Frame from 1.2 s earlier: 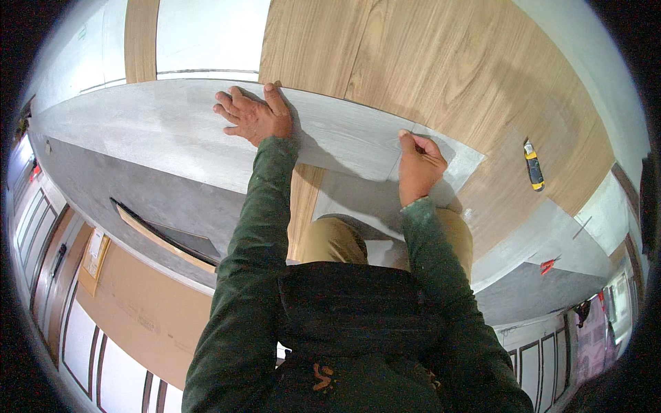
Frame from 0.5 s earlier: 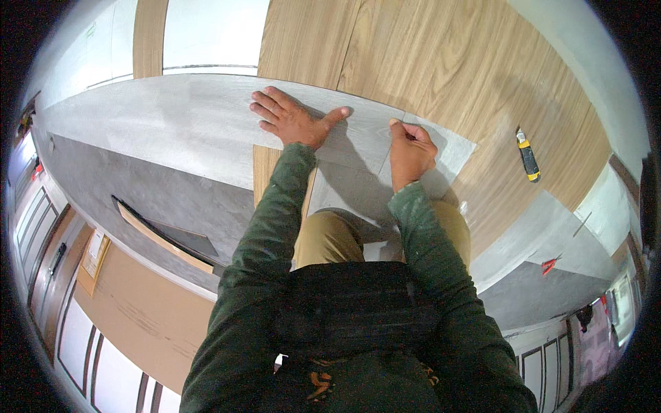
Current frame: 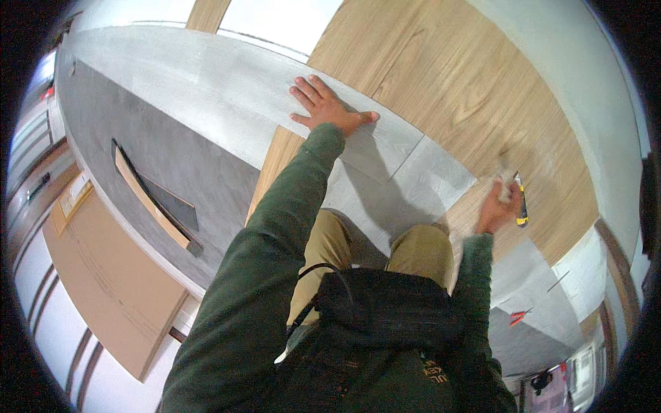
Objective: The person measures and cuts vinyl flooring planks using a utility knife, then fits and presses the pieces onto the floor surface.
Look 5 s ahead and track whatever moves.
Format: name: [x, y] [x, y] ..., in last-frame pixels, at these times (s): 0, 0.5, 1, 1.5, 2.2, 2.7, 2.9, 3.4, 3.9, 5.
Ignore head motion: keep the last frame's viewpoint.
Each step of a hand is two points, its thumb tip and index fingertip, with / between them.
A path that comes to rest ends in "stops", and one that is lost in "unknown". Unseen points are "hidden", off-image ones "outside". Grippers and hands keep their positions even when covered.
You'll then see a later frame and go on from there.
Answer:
yellow and black utility knife: [521, 203] [521, 189] [357, 76] [322, 76] [323, 79] [326, 79] [325, 79] [328, 77] [324, 78] [344, 87]
left hand: [372, 118]/[303, 79] [376, 119]/[306, 80] [373, 119]/[306, 84] [366, 111]/[312, 90] stops
right hand: [491, 178]/[504, 177] [511, 193]/[523, 184] [366, 86]/[366, 77] [330, 84]/[339, 80] [331, 88]/[342, 86] [331, 90]/[344, 88] [332, 89]/[344, 87] [332, 87]/[347, 88] [325, 89]/[345, 92] [347, 97]/[364, 100]

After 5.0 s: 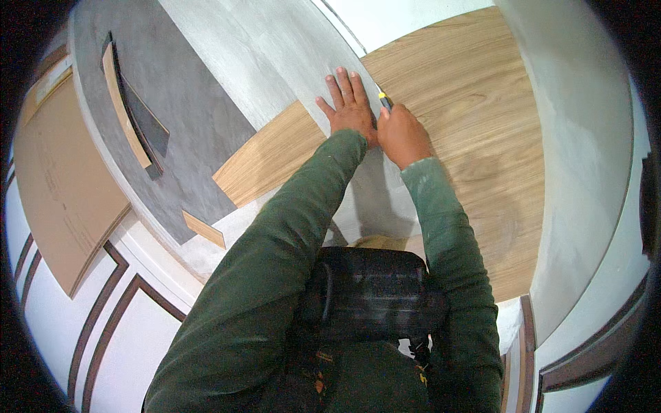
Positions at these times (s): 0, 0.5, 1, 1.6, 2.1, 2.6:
yellow and black utility knife: [386, 103] [397, 121] [404, 133] [405, 134] [406, 139] [410, 143]
left hand: [385, 114]/[349, 73] [386, 133]/[349, 73] [389, 138]/[349, 72] stops
right hand: [382, 112]/[394, 119] [393, 128]/[403, 135] [401, 141]/[412, 146] [400, 142]/[411, 146] [402, 148]/[413, 152] [405, 152]/[416, 156]

